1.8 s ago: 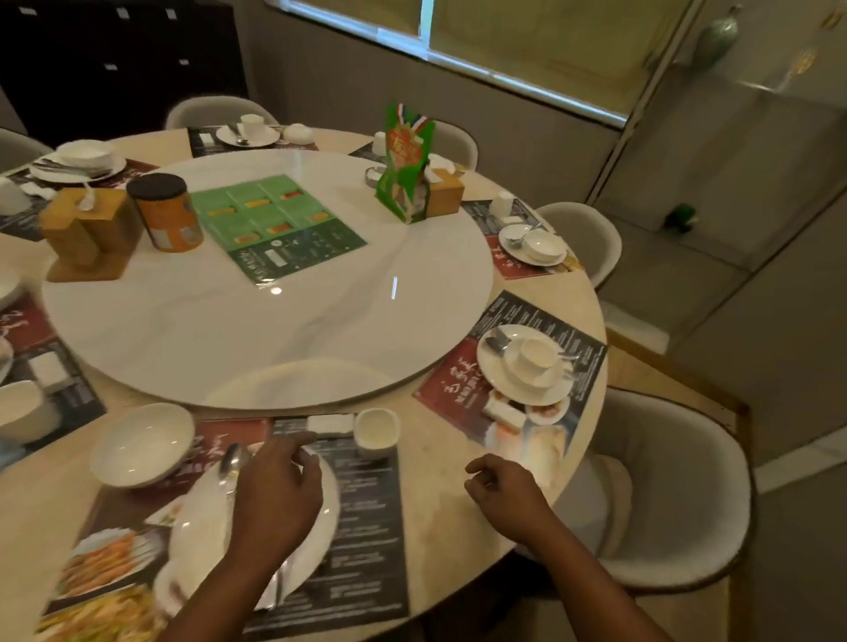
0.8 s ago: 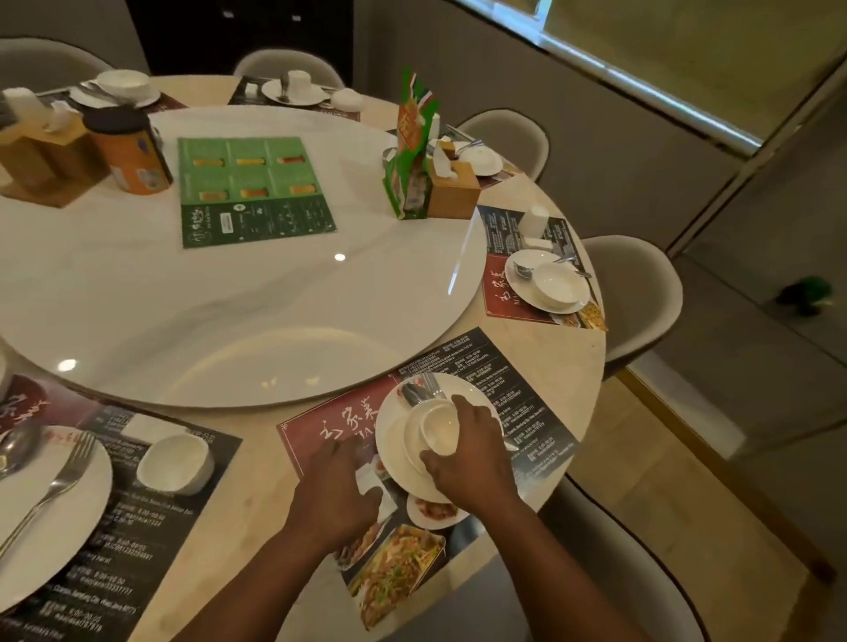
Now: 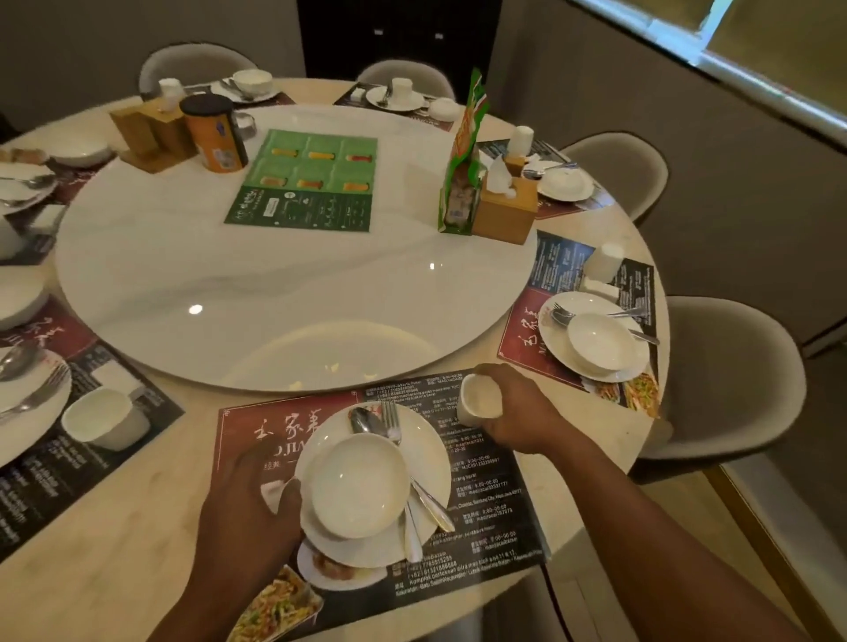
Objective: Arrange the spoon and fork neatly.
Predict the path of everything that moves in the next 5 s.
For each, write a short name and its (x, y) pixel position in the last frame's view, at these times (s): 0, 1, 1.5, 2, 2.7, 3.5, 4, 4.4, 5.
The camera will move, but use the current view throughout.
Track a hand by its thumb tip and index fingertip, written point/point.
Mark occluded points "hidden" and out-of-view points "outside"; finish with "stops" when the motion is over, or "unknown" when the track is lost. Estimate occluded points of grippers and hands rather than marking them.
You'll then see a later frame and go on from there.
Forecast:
small white rectangular rest: (274, 496) (274, 496) (225, 502) (239, 463) (420, 373) (415, 390) (412, 389) (419, 389) (419, 389)
left hand: (300, 479)/(276, 440) (236, 522)/(230, 478) (204, 517)/(210, 476) (243, 468)/(251, 453) (306, 428)/(299, 403) (278, 483)/(262, 455) (301, 482)/(288, 455) (319, 499)/(315, 469) (310, 505)/(304, 477)
right hand: (464, 423)/(476, 368) (356, 443)/(346, 399) (271, 551)/(243, 476) (223, 506)/(238, 435) (425, 381)/(420, 355) (437, 391)/(432, 377) (426, 381)/(421, 368) (442, 470)/(438, 432) (431, 465)/(433, 441)

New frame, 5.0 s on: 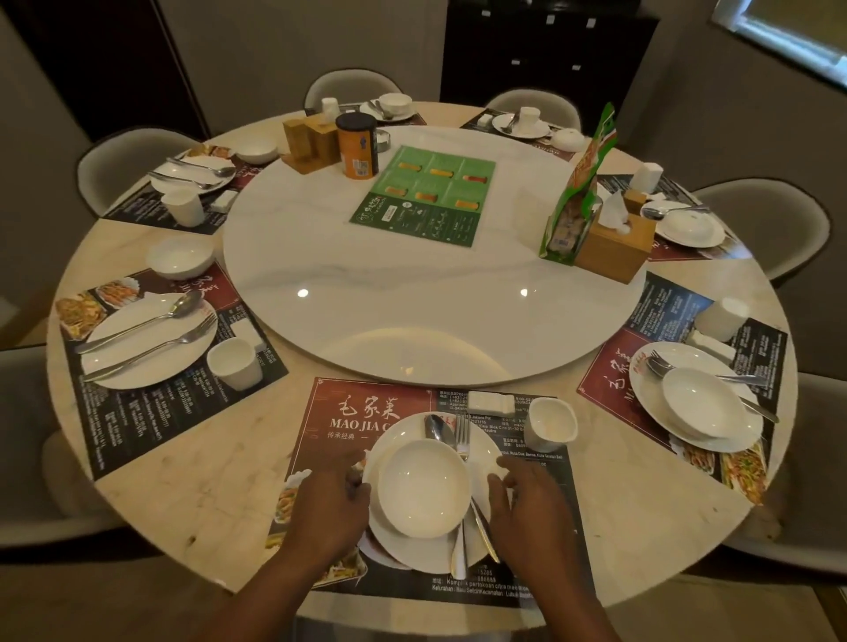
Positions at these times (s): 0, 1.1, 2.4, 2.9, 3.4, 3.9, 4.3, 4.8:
small white bowl: (423, 488) (340, 406) stops
metal spoon: (462, 486) hidden (462, 466) (498, 483) (466, 483) (439, 476) (418, 474) (395, 481)
metal fork: (461, 498) (461, 498) (461, 498) (443, 491) (407, 490) (416, 490) (417, 493) (423, 491)
left hand: (375, 478)/(375, 452) (304, 408)/(301, 388) (441, 487)/(437, 470) (454, 487)/(442, 462) (420, 485)/(410, 460) (422, 458)/(420, 454) (420, 470)/(416, 461) (402, 469)/(397, 458)
right hand: (491, 475)/(496, 453) (372, 394)/(376, 378) (481, 486)/(472, 470) (499, 492)/(497, 470) (468, 493)/(467, 467) (437, 487)/(437, 471) (410, 490)/(417, 479) (415, 494)/(420, 470)

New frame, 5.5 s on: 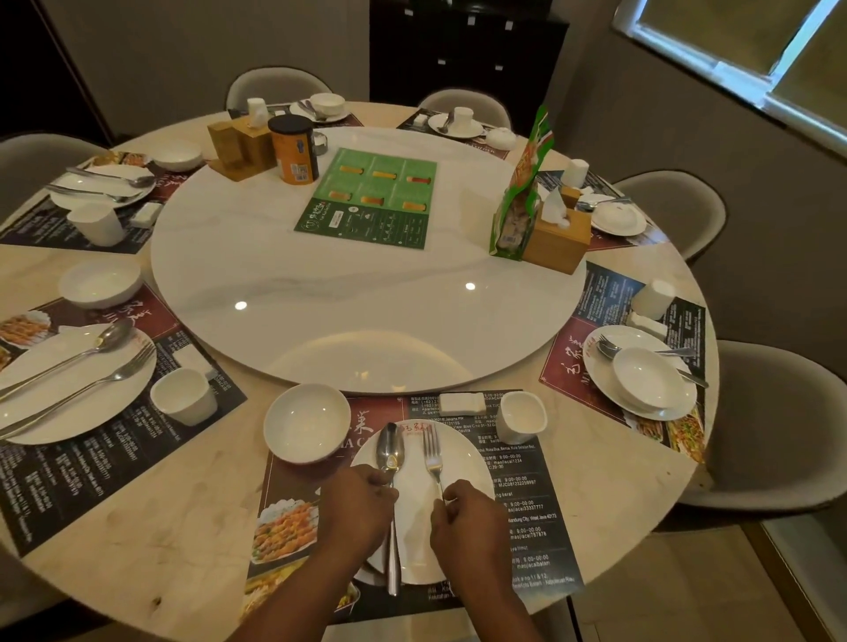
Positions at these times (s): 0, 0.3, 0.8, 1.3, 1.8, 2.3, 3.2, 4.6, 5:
left hand: (393, 487)/(390, 475) (392, 487)/(388, 474) (391, 487)/(388, 474) (362, 488)/(353, 468) (354, 519)/(353, 488) (408, 528)/(374, 497) (366, 522)/(353, 479) (356, 527)/(352, 484) (355, 532)/(351, 488)
right hand: (438, 496)/(441, 494) (434, 490)/(441, 497) (435, 482)/(441, 486) (488, 495)/(494, 480) (498, 505)/(488, 487) (438, 542)/(444, 503) (496, 505)/(502, 481) (497, 521)/(493, 504) (495, 524)/(494, 511)

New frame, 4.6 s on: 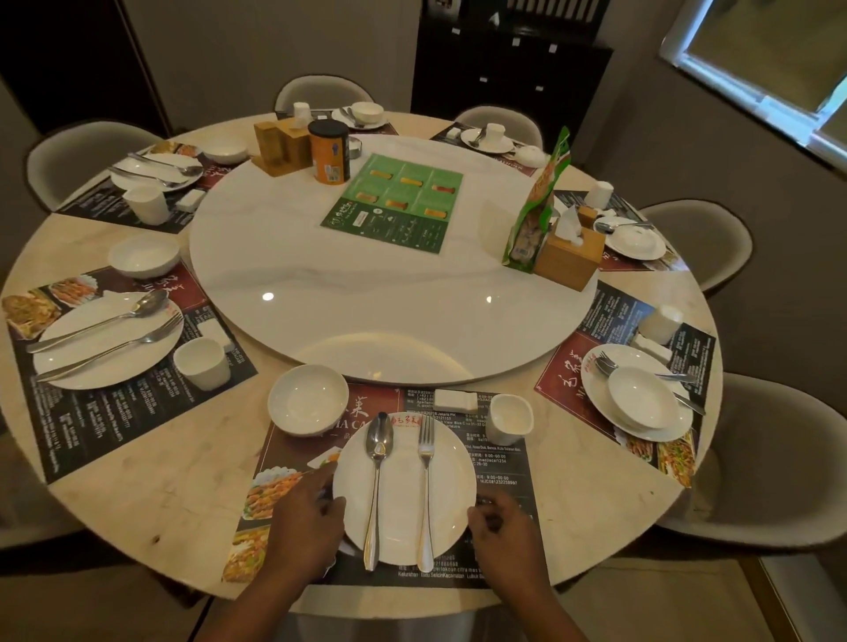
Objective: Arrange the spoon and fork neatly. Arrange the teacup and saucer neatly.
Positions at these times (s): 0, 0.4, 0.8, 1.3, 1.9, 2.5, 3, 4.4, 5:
white teacup: (660, 324) (660, 324) (660, 324) (660, 324) (686, 316) (743, 285) (743, 285) (743, 285) (720, 275)
small white rectangular rest: (651, 349) (651, 349) (651, 349) (651, 349) (651, 349) (650, 350) (605, 310) stops
left hand: (339, 498)/(341, 458) (337, 502)/(339, 462) (414, 485)/(393, 461) (656, 412)/(642, 391) (644, 345)/(637, 329) (653, 335)/(643, 318) (655, 353)/(649, 335) (661, 333)/(652, 315) (667, 292)/(659, 301)
right hand: (472, 512)/(469, 495) (470, 514)/(470, 502) (539, 525)/(531, 521) (737, 412)/(726, 404) (697, 328)/(687, 307) (661, 361)/(630, 337) (608, 318)/(602, 303) (656, 328)/(626, 310) (694, 309)/(666, 288)

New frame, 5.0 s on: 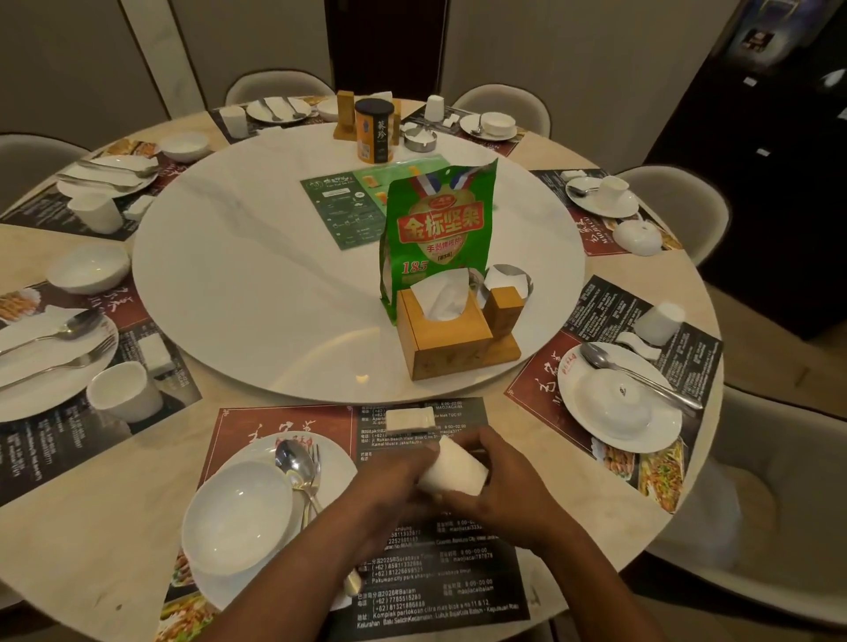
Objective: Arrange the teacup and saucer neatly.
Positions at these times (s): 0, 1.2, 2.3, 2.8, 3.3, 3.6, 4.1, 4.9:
white teacup: (453, 470) (471, 428) stops
small white bowl: (237, 518) (237, 518) (283, 526) (324, 526) (328, 521) (329, 522) (321, 527) (236, 437)
white plate: (274, 522) (274, 522) (318, 535) (353, 538) (363, 530) stops
left hand: (437, 448)/(442, 458) (376, 455)/(375, 420) (248, 505)/(251, 489) (292, 531)/(286, 496) (296, 530)/(289, 493) (297, 530)/(286, 495) (268, 512)/(270, 498) (168, 470)/(162, 435)
right hand: (432, 500)/(450, 445) (453, 458)/(473, 396) (397, 527)/(395, 500) (432, 531)/(430, 504) (435, 522)/(429, 496) (434, 520)/(431, 493) (285, 596)/(306, 471) (185, 484)/(236, 393)

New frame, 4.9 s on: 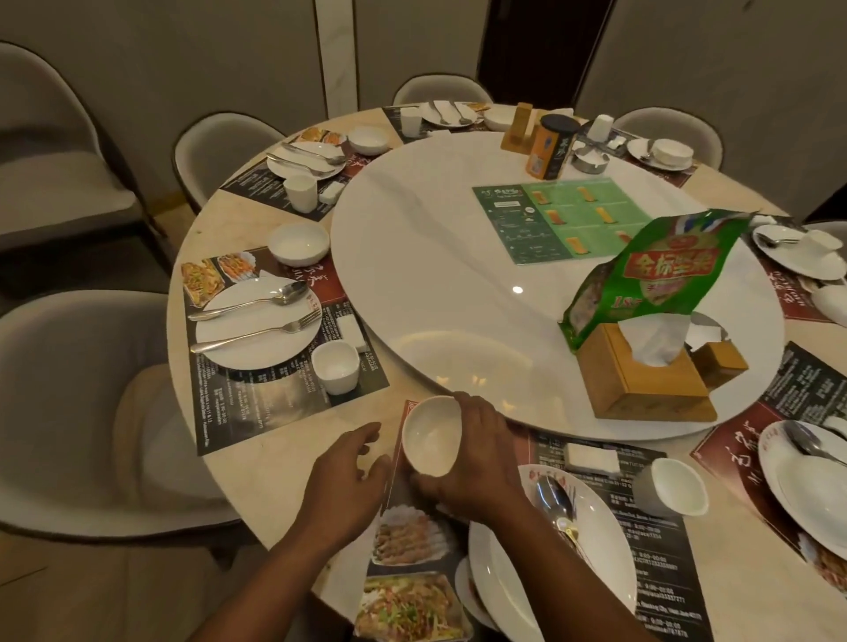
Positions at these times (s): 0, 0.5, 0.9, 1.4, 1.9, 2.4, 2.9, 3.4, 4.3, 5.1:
metal spoon: (576, 543) (576, 543) (576, 543) (576, 543) (572, 553) (523, 572) (511, 559) (512, 560) (515, 564) (517, 568)
metal fork: (595, 601) (595, 601) (595, 601) (595, 601) (595, 601) (600, 597) (585, 581) (585, 579) (580, 576) (575, 582)
left hand: (385, 454)/(379, 419) (381, 458)/(375, 417) (397, 458)/(391, 419) (517, 544)/(523, 507) (562, 558)/(556, 541) (532, 548)/(542, 569) (531, 535)/(528, 547) (527, 529)/(521, 535) (527, 529)/(527, 533) (475, 543)/(472, 523)
right hand: (406, 473)/(449, 395) (403, 468)/(441, 393) (441, 464)/(472, 402) (592, 572)/(583, 550) (588, 572)/(591, 563) (562, 579)/(574, 571) (570, 572)/(573, 543) (569, 570)/(573, 548) (566, 578)/(574, 558) (637, 600)/(637, 573)

